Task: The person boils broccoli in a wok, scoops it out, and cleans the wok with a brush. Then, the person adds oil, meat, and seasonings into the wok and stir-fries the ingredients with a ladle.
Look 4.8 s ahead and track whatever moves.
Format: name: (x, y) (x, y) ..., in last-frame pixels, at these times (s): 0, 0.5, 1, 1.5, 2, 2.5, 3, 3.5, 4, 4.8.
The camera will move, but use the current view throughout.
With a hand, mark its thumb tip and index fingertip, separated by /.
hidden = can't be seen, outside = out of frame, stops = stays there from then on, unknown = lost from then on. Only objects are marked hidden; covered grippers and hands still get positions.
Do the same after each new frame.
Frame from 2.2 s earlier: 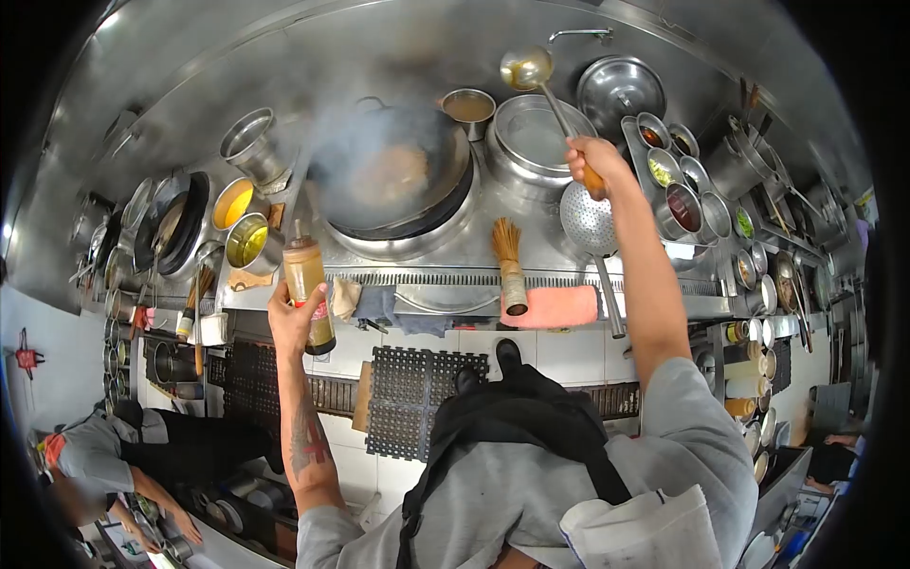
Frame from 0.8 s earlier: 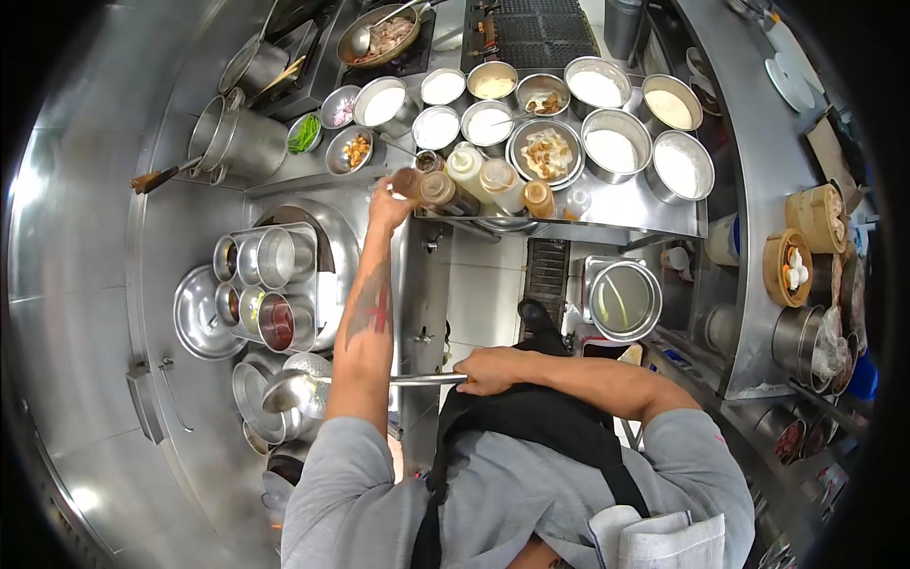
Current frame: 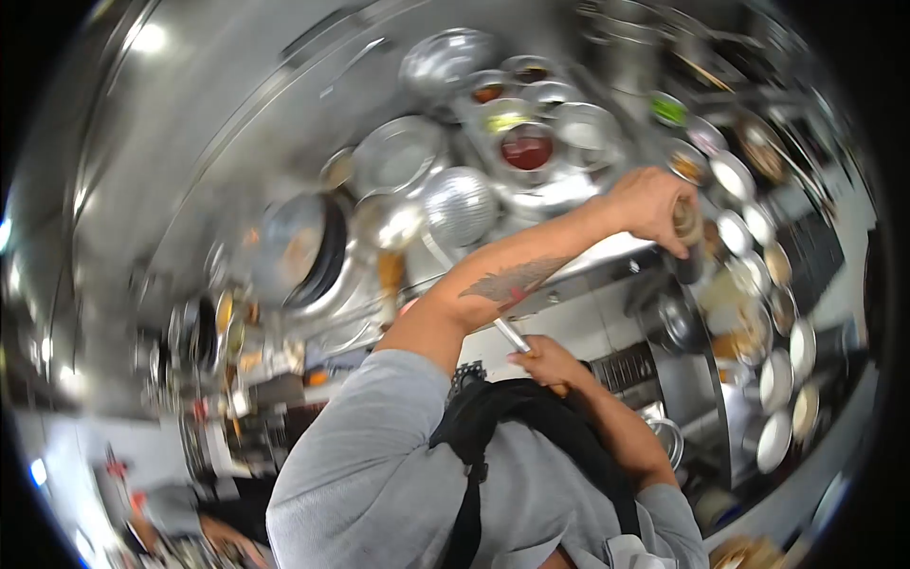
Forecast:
long steel ladle with wooden handle: (441, 257) (285, 271) (273, 270) (337, 267) (470, 240) (403, 212) (271, 269) (258, 284) (264, 263) (280, 254)
dark sauce squeeze bottle: (687, 235) (258, 279) (249, 303) (314, 219) (708, 264) hidden hidden hidden hidden hidden
left hand: (679, 254)/(686, 207) (259, 291)/(256, 281) (253, 313)/(239, 307) (327, 234)/(315, 215) (711, 286)/(706, 255) (564, 314)/(555, 298) (284, 287)/(282, 285) (267, 302)/(269, 304) (269, 302)/(271, 305) (279, 292)/(279, 300)
right hand: (509, 356)/(518, 356) (324, 314)/(335, 317) (298, 301)/(308, 299) (347, 283)/(350, 282) (496, 359)/(504, 331) (431, 310)/(437, 307) (304, 294)/(298, 273) (270, 305)/(275, 286) (281, 290)/(280, 271) (306, 299)/(308, 279)

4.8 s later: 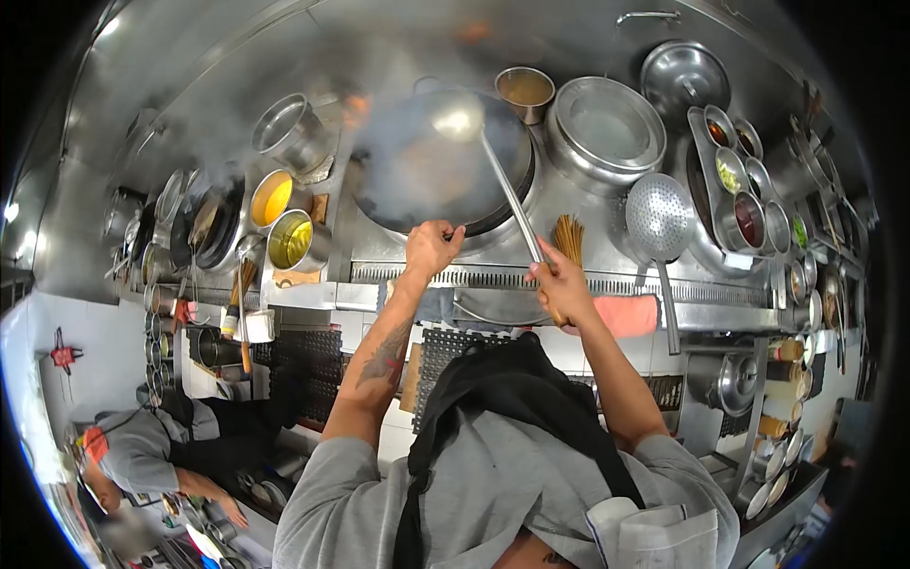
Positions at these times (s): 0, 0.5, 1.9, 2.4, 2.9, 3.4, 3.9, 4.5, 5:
long steel ladle with wooden handle: (502, 178) (524, 84) (820, 327) (834, 354) (830, 338) (834, 351) (818, 280) (703, 152) (537, 168)
left hand: (463, 229)/(450, 238) (452, 308)/(446, 304) (695, 389)/(689, 386) (804, 334)/(803, 329) (804, 311)/(813, 308) (808, 307)/(819, 305) (739, 373)/(748, 353) (495, 356)/(492, 343) (410, 296)/(390, 291)
right hand: (535, 268)/(540, 239) (531, 106)/(521, 104) (784, 380)/(783, 370) (817, 389)/(821, 385) (814, 383)/(822, 374) (830, 386)/(827, 380) (812, 323)/(808, 319) (698, 182)/(701, 191) (571, 215)/(556, 218)

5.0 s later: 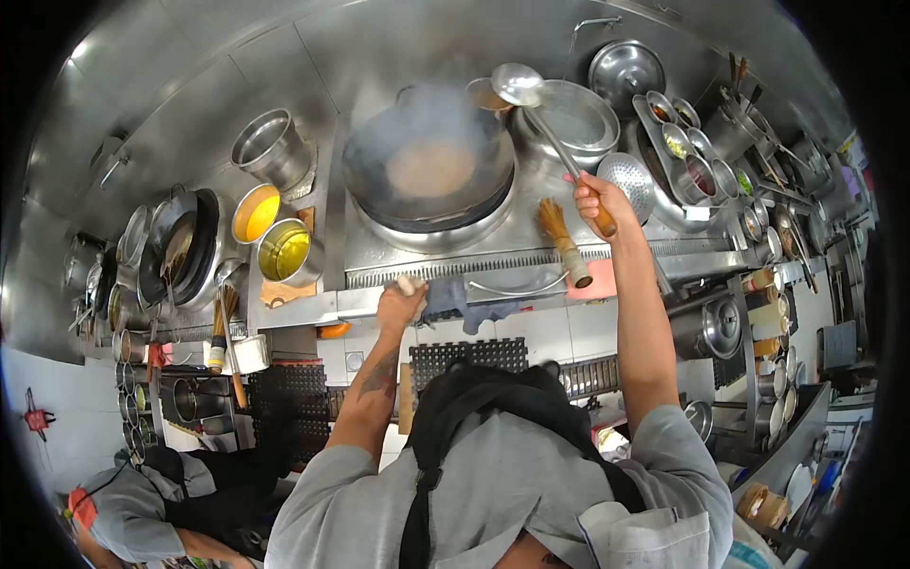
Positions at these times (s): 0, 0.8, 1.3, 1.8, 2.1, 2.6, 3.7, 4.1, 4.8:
long steel ladle with wooden handle: (552, 139) (474, 199) (487, 181) (479, 197) (460, 200) (461, 169) (461, 168) (481, 195) (485, 202)
large black wok: (428, 156) (426, 163) (429, 164) (426, 168) (421, 162) (421, 162) (421, 199) (416, 164) (408, 193)
small folded beige cloth: (408, 287) (431, 234) (430, 225) (433, 225) (432, 269) (434, 254) (444, 280) (431, 225) (430, 246)
left hand: (426, 287)/(400, 289) (426, 214)/(438, 219) (429, 214)/(437, 215) (431, 214)/(439, 215) (423, 248)/(437, 251) (431, 241)/(449, 240) (440, 261)/(455, 261) (427, 210)/(436, 212) (421, 229)/(434, 233)
right hand: (584, 173)/(572, 177) (501, 234)/(503, 238) (528, 233)/(525, 222) (515, 243)/(507, 218) (515, 253)/(506, 221) (484, 203)/(480, 182) (514, 220)/(503, 196) (554, 234)/(532, 213) (496, 242)/(501, 217)

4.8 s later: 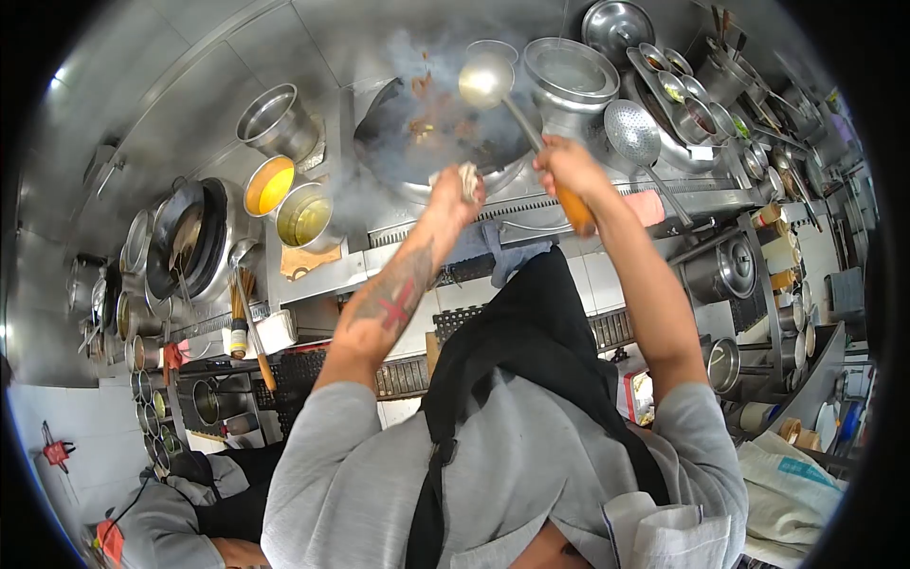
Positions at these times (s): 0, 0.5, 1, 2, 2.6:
long steel ladle with wooden handle: (525, 125) (497, 129) (523, 119) (539, 98) (566, 45)
large black wok: (444, 128) (443, 120) (451, 120) (455, 119) (474, 77)
small folded beige cloth: (466, 182) (464, 207) (475, 188) (466, 196) (467, 182)
left hand: (456, 167)/(470, 168) (474, 196)/(472, 194) (462, 162)/(476, 165) (465, 184)/(475, 186) (483, 180)/(459, 177)
right hand: (541, 159)/(539, 141) (516, 137)/(512, 140) (544, 136)/(544, 138) (567, 120)/(568, 123) (611, 72)/(605, 74)

